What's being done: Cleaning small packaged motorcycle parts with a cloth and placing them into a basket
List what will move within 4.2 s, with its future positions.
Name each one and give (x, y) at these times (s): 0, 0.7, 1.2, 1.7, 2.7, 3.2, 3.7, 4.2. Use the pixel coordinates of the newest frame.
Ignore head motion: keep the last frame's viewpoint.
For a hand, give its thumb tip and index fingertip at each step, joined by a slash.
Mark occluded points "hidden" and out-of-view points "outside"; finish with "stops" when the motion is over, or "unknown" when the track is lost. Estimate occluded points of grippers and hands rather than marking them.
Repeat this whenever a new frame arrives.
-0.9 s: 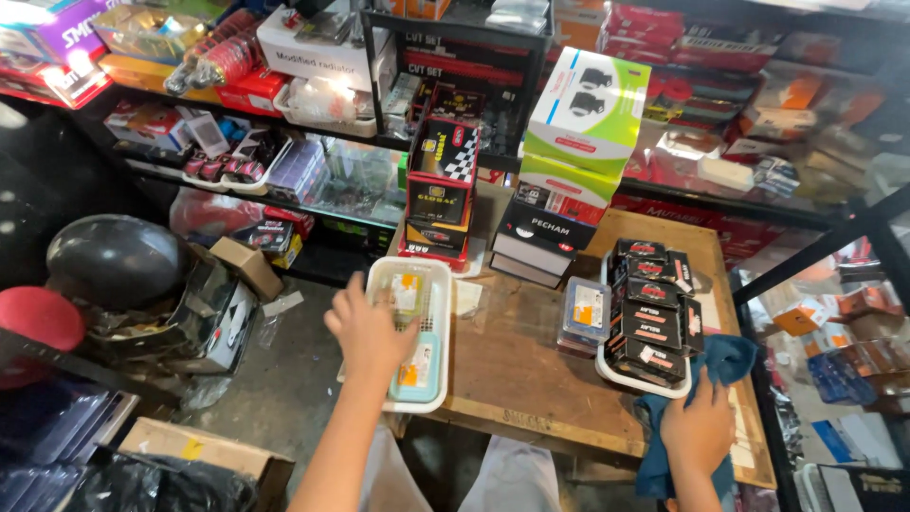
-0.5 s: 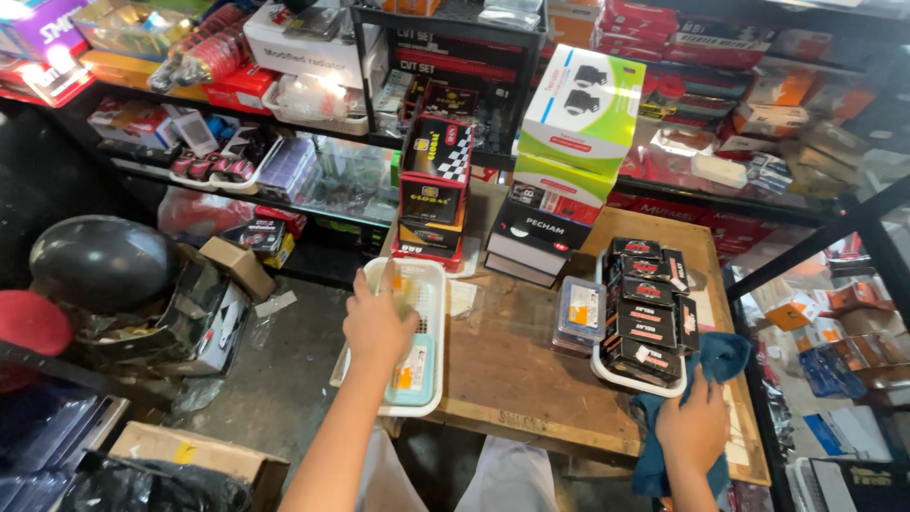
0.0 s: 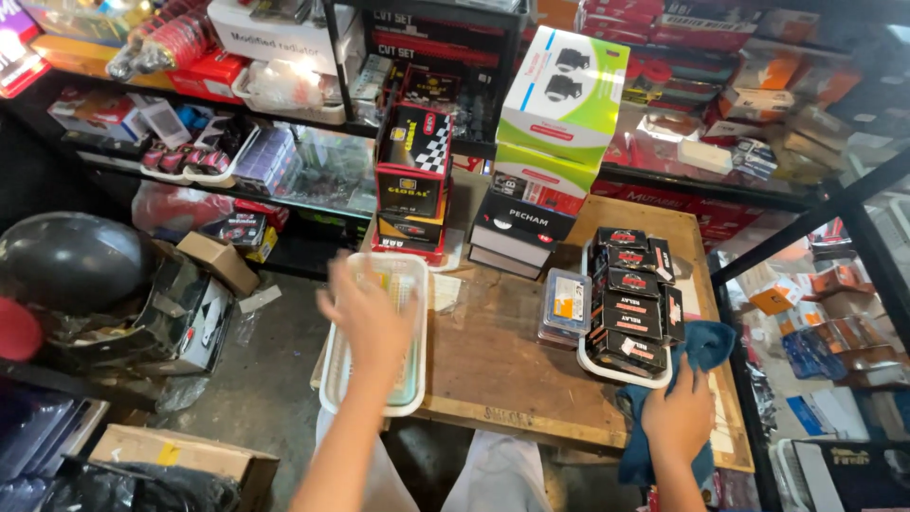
dark blue clear plastic case: (566, 302) (565, 303) (568, 300) (418, 289) (401, 295) (343, 359) (353, 370) (357, 374)
yellow-green plastic case: (378, 287) (364, 300) stops
left hand: (421, 296)/(376, 266) (556, 348)/(552, 264) (565, 340)/(546, 272) (432, 335)/(403, 256) (395, 338)/(407, 264) (355, 403)/(326, 320) (335, 426)/(351, 326) (330, 379)/(362, 323)

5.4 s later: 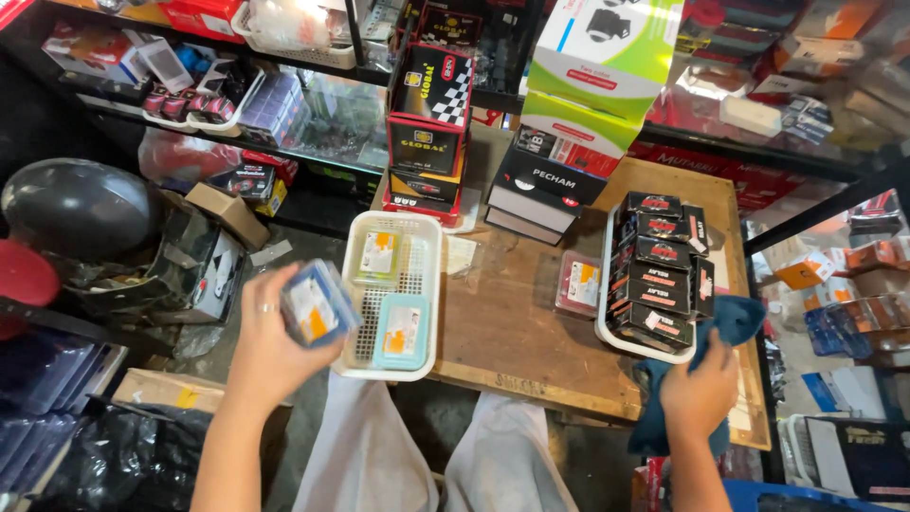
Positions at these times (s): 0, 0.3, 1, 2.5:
dark blue clear plastic case: (318, 304) (308, 354) (369, 329) (379, 345)
light teal plastic case: (402, 331) (402, 331) (409, 334) (455, 333)
dark teal cloth: (697, 370) (698, 376) (457, 397) (488, 390)
left hand: (340, 342)/(296, 268) (333, 396)/(278, 312) (345, 382)/(371, 289) (377, 393)/(378, 303)
right hand: (689, 357)/(716, 333) (733, 389)/(758, 375) (408, 392)/(431, 301) (475, 310)/(469, 291)

